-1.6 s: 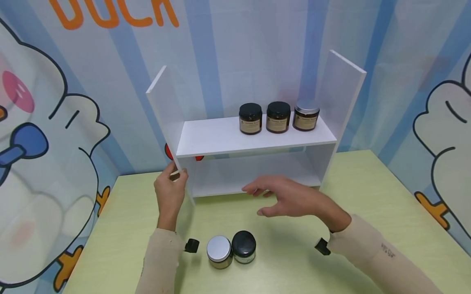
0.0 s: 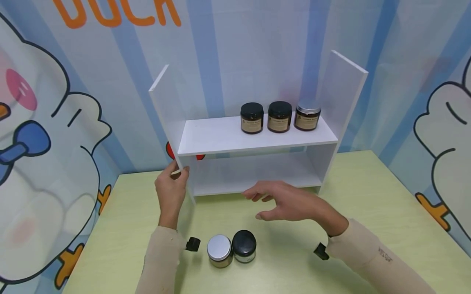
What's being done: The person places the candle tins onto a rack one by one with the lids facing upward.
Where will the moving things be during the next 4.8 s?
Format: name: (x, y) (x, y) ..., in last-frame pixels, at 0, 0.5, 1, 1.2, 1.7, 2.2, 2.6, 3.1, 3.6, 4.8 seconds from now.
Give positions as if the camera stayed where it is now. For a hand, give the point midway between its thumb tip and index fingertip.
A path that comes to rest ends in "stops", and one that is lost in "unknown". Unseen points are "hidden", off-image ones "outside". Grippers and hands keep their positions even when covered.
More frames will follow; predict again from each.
right hand: (248, 202) (247, 206) (246, 211) (245, 213) (243, 221) (241, 231) (241, 233) (240, 236) stops

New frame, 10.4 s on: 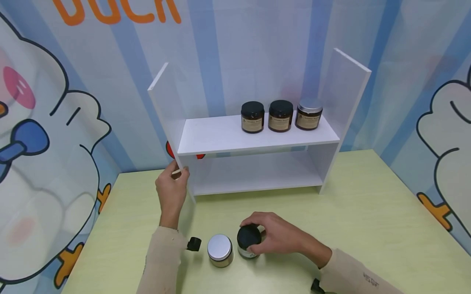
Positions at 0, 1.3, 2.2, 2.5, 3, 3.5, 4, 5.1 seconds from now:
black-lidded candle jar with white label: (249, 242) (250, 237) (251, 235) (251, 234) (251, 230) (251, 227) (251, 223) (250, 216)
right hand: (243, 230) (244, 226) (244, 225) (244, 223) (243, 220) (244, 217) (244, 214) (244, 206)

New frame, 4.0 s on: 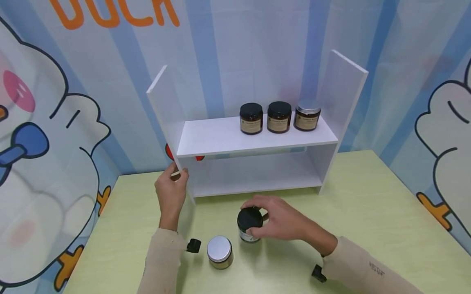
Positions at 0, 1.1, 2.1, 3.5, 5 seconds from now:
black-lidded candle jar with white label: (250, 225) (250, 217) (249, 209) (249, 200) (249, 188)
right hand: (244, 215) (243, 207) (242, 201) (243, 190) (243, 180)

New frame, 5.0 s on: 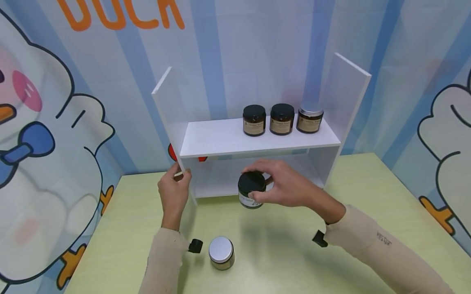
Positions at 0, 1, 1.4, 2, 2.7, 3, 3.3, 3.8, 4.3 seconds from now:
black-lidded candle jar with white label: (252, 189) (252, 185) (252, 182) (250, 178) (251, 175) (251, 173) (251, 170) (251, 164) (249, 159)
right hand: (245, 181) (245, 176) (245, 175) (245, 171) (245, 168) (246, 166) (246, 163) (245, 157) (244, 152)

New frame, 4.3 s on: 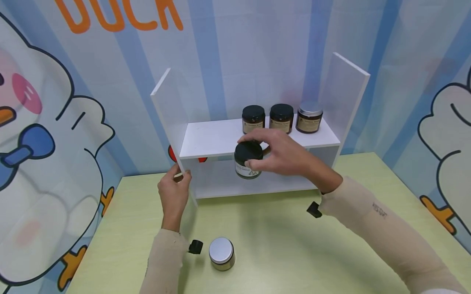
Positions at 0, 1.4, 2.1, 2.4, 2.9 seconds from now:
black-lidded candle jar with white label: (249, 159) (248, 151) (247, 146) (246, 145) (243, 144)
right hand: (243, 152) (243, 144) (241, 140) (241, 139) (238, 137)

